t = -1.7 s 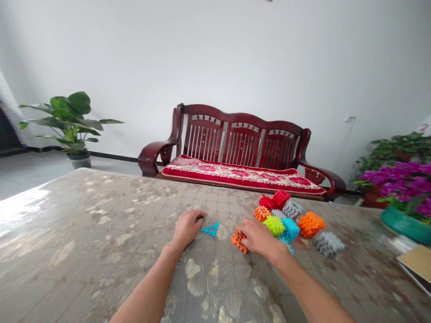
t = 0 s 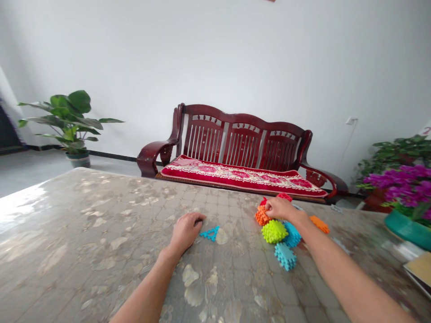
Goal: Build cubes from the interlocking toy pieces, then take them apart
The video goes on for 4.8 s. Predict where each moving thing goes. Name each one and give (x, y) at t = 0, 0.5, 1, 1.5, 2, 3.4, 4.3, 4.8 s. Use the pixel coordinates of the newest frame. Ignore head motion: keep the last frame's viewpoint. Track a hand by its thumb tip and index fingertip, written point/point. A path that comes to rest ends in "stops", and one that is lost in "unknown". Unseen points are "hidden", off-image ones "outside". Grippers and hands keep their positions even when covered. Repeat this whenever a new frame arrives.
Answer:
blue triangular toy piece: (211, 234) (211, 234) (211, 234) (211, 234) (214, 230) (269, 228) (296, 229) (298, 231)
left hand: (198, 224)/(205, 220) (198, 224)/(205, 220) (198, 224)/(205, 220) (211, 243)/(212, 228) (211, 239)/(212, 230) (231, 249)/(232, 250) (227, 248)/(231, 249) (216, 238)/(219, 229)
right hand: (271, 213)/(269, 215) (272, 215)/(270, 218) (270, 209)/(271, 214) (245, 250)/(242, 256) (243, 254)/(237, 250) (278, 236)/(274, 227) (305, 231)/(302, 228) (271, 247)/(261, 244)

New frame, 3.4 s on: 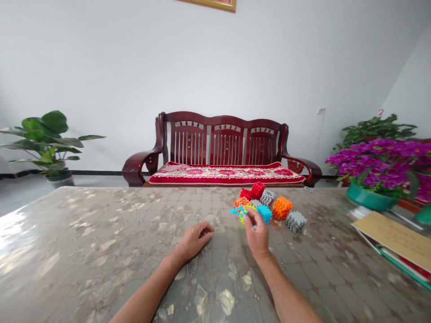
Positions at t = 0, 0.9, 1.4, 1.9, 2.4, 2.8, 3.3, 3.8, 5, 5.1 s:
blue triangular toy piece: (240, 212) (266, 210) stops
left hand: (210, 234)/(212, 236) (207, 235)/(211, 235) (198, 229)/(202, 221) (204, 232)/(204, 220) (204, 237)/(204, 223) (205, 237)/(204, 223) (205, 237)/(204, 223) (205, 238)/(204, 223) (199, 239)/(203, 227) (199, 239)/(203, 227)
right hand: (247, 217)/(245, 211) (273, 210)/(273, 209) (242, 227)/(235, 226) (227, 235)/(222, 236) (228, 235)/(223, 236) (228, 235)/(223, 236) (228, 234)/(223, 236) (228, 235)/(224, 236) (246, 219)/(256, 204) (245, 220)/(256, 205)

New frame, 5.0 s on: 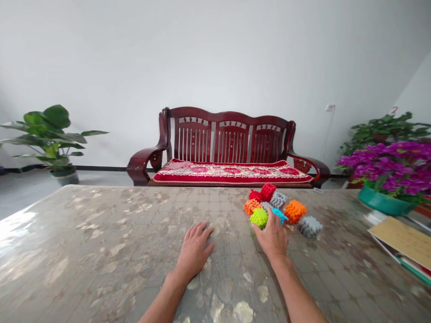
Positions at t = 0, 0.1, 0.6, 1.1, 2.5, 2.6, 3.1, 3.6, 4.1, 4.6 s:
lime green toy cube: (259, 218) (259, 218) (257, 217) (233, 227) (218, 232) (218, 232) (215, 235) (220, 228) (218, 226) (212, 221)
left hand: (210, 243)/(213, 231) (210, 243)/(213, 230) (210, 243)/(213, 230) (213, 244)/(211, 218) (196, 224)/(196, 218) (196, 225)/(195, 216) (194, 222)/(192, 215) (222, 243)/(228, 234) (215, 242)/(222, 232) (214, 241)/(220, 231)
right hand: (257, 223)/(268, 207) (257, 223)/(268, 208) (259, 225)/(263, 209) (243, 235)/(236, 216) (241, 229)/(243, 216) (243, 228)/(244, 216) (241, 230)/(241, 217) (251, 228)/(244, 217) (274, 220)/(294, 215) (273, 224)/(291, 214)

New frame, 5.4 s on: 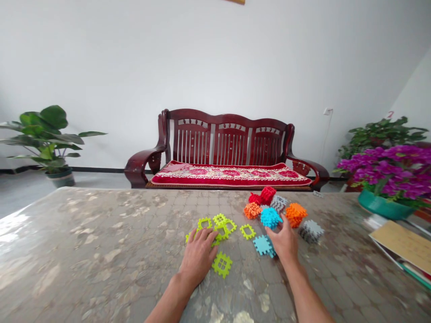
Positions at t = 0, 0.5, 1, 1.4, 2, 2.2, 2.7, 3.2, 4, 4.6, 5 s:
bright blue toy cube: (271, 218) (228, 235) (226, 237) (224, 237) (227, 233) stops
pale blue stack of toy squares: (265, 246) (265, 246) (265, 246) (265, 246) (265, 246) (262, 243) (259, 241) (256, 232) (240, 234) (220, 226) (220, 226)
pale blue square toy piece: hidden hidden hidden hidden hidden hidden (228, 276) (228, 276) (228, 276) (226, 279) (231, 255)
left hand: (214, 246)/(219, 234) (217, 245)/(214, 219) (216, 249)/(220, 232) (200, 229)/(201, 221) (202, 236)/(200, 223) (199, 235)/(197, 225) (198, 237)/(203, 227) (211, 238)/(216, 229) (211, 240)/(215, 231) (206, 238)/(210, 231) (206, 238)/(210, 228)
right hand: (268, 226)/(280, 214) (245, 236)/(242, 216) (241, 236)/(240, 221) (245, 232)/(243, 220) (254, 235)/(255, 219) (260, 245)/(265, 223) (264, 243)/(260, 233) (255, 228)/(254, 228) (239, 236)/(238, 225) (232, 299)/(223, 261) (238, 263)/(225, 246)

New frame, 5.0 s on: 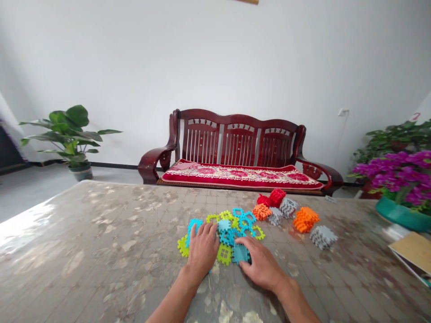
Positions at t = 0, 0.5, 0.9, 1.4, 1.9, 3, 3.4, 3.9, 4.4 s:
pale blue square toy piece: (241, 254) (250, 255) stops
small gray stack of toy squares: (275, 216) (275, 216) (275, 216) (275, 215) (275, 214) (275, 214) (272, 212) (276, 215) (267, 210)
right hand: (246, 263)/(234, 245) (257, 233)/(256, 219) (274, 231)/(285, 220) (272, 219)/(286, 211) (271, 219)/(282, 213) (271, 218)/(284, 208) (269, 217)/(276, 208) (273, 220)/(279, 212) (265, 219)/(267, 206)

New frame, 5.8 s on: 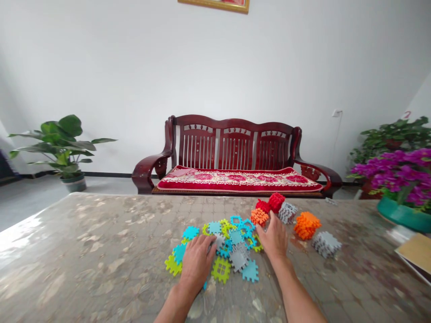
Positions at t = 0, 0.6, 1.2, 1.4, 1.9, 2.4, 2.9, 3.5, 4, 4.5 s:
gray square toy piece: hidden hidden hidden hidden (274, 237) (274, 237) (274, 237) (267, 245) (261, 251) (263, 252)
light orange stack of toy pieces: (259, 217) (260, 217) (260, 218) (259, 215) (226, 238) (222, 237) (218, 234) stops
left hand: (214, 245)/(217, 241) (214, 248)/(217, 243) (214, 248)/(218, 243) (214, 248)/(218, 244) (210, 240)/(208, 225) (217, 249)/(218, 240) (203, 246)/(207, 234) (202, 245)/(208, 239) (219, 251)/(222, 252) outside/(251, 290)
right hand: (261, 224)/(271, 212) (261, 225)/(269, 213) (258, 224)/(268, 215) (257, 223)/(267, 213) (240, 234)/(236, 220) (239, 233)/(234, 226) (253, 229)/(249, 222) (265, 231)/(263, 227) (262, 227)/(257, 227) (260, 227)/(256, 228)

